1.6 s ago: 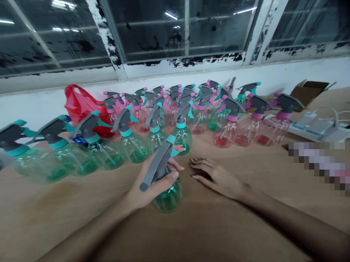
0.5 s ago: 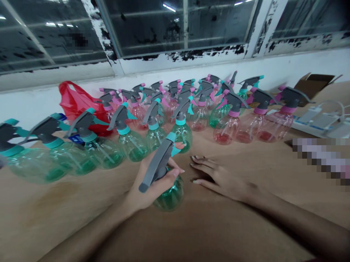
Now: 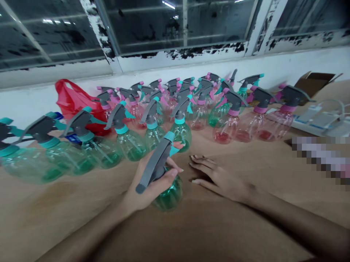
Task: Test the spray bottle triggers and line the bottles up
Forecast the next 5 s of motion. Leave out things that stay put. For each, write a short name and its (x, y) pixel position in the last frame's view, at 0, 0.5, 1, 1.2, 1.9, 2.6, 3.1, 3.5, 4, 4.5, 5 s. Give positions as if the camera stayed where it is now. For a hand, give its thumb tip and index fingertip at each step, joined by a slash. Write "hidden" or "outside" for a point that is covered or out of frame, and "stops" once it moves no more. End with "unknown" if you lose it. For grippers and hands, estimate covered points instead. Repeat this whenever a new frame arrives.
left hand: (178, 169)/(183, 148) (177, 170)/(181, 146) (179, 173)/(185, 145) (177, 173)/(187, 147) (176, 171)/(183, 161) (179, 167)/(187, 168) (178, 168)/(185, 163) (179, 168)/(183, 146) (178, 165)/(183, 166) (181, 165)/(185, 165) (179, 165)/(184, 169)

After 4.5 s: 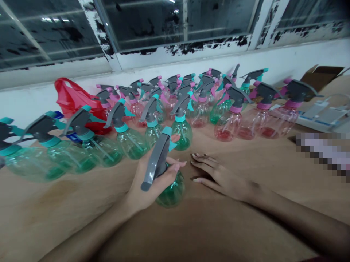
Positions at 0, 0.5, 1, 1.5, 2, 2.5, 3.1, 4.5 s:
green spray bottle with grey and teal trigger: (166, 175) (165, 176) (165, 176) (164, 177) (166, 176) (165, 176) (165, 177) (203, 160)
left hand: (181, 164)/(185, 164) (180, 164)/(184, 168) (178, 164)/(183, 167) (179, 164)/(183, 170) (180, 168)/(184, 147) (181, 168)/(186, 151) (180, 166)/(182, 166) (216, 147)/(212, 129)

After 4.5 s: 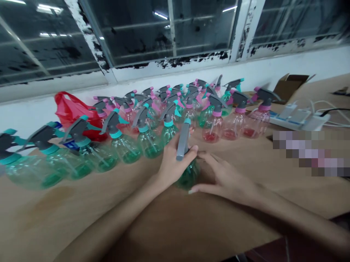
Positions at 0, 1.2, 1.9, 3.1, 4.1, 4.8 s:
green spray bottle with grey and teal trigger: (186, 159) (194, 133) (193, 126) stops
pink spray bottle with grey and pink trigger: (214, 122) (214, 122) (215, 119) (228, 143) (158, 168) (159, 168)
left hand: (197, 147)/(194, 132) (162, 161)/(170, 145) (178, 159)/(183, 148) (223, 146)/(209, 127) (166, 154)/(171, 136) (166, 157)/(174, 142)
right hand: (192, 189)/(190, 153) (189, 144)/(196, 128) (196, 133)/(201, 119) (218, 147)/(231, 137) (184, 180)/(181, 157) (185, 180)/(180, 164)

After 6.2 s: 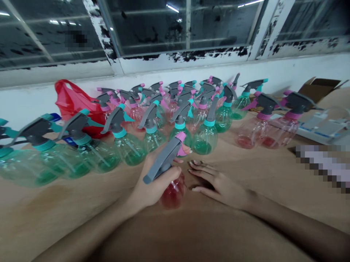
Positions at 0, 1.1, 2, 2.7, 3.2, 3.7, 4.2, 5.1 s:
left hand: (178, 167)/(189, 152) (180, 165)/(184, 177) (181, 162)/(179, 164) (183, 162)/(182, 168) (180, 161)/(187, 169) (181, 166)/(187, 175) stops

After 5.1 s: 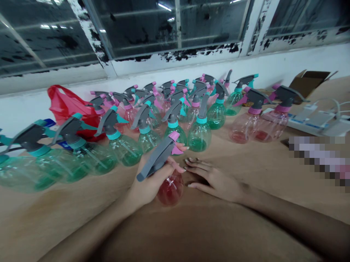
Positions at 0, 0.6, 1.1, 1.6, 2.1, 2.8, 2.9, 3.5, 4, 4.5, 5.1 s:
left hand: (175, 163)/(181, 172) (178, 160)/(180, 169) (183, 155)/(181, 162) (178, 151)/(182, 155) (180, 161)/(179, 164) (179, 166)/(181, 167) (179, 166)/(180, 167) (178, 167)/(180, 169) (179, 164)/(183, 167) stops

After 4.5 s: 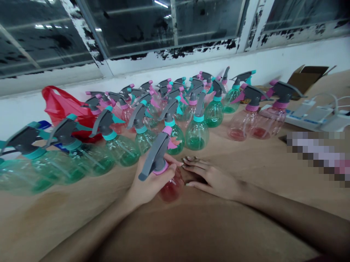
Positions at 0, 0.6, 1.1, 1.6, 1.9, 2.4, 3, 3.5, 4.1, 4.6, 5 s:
pink spray bottle with grey and pink trigger: (165, 171) (165, 171) (165, 171) (165, 171) (165, 171) (167, 169) (225, 162) (225, 126) (218, 121) stops
left hand: (175, 164)/(180, 167) (175, 164)/(180, 167) (177, 163)/(184, 168) (175, 166)/(181, 167) (176, 164)/(176, 165) (177, 160)/(180, 161) (253, 160)/(237, 133) (210, 161)/(206, 147) (206, 170)/(207, 160) (216, 172)/(218, 162) (224, 174)/(225, 164)
right hand: (189, 187)/(182, 167) (189, 186)/(182, 167) (189, 186)/(182, 167) (189, 186)/(182, 167) (189, 187)/(182, 167) (190, 193)/(182, 166) (226, 194)/(221, 155) (226, 141)/(230, 122) (220, 130)/(226, 110) (246, 114)/(255, 104) (241, 117)/(251, 110)

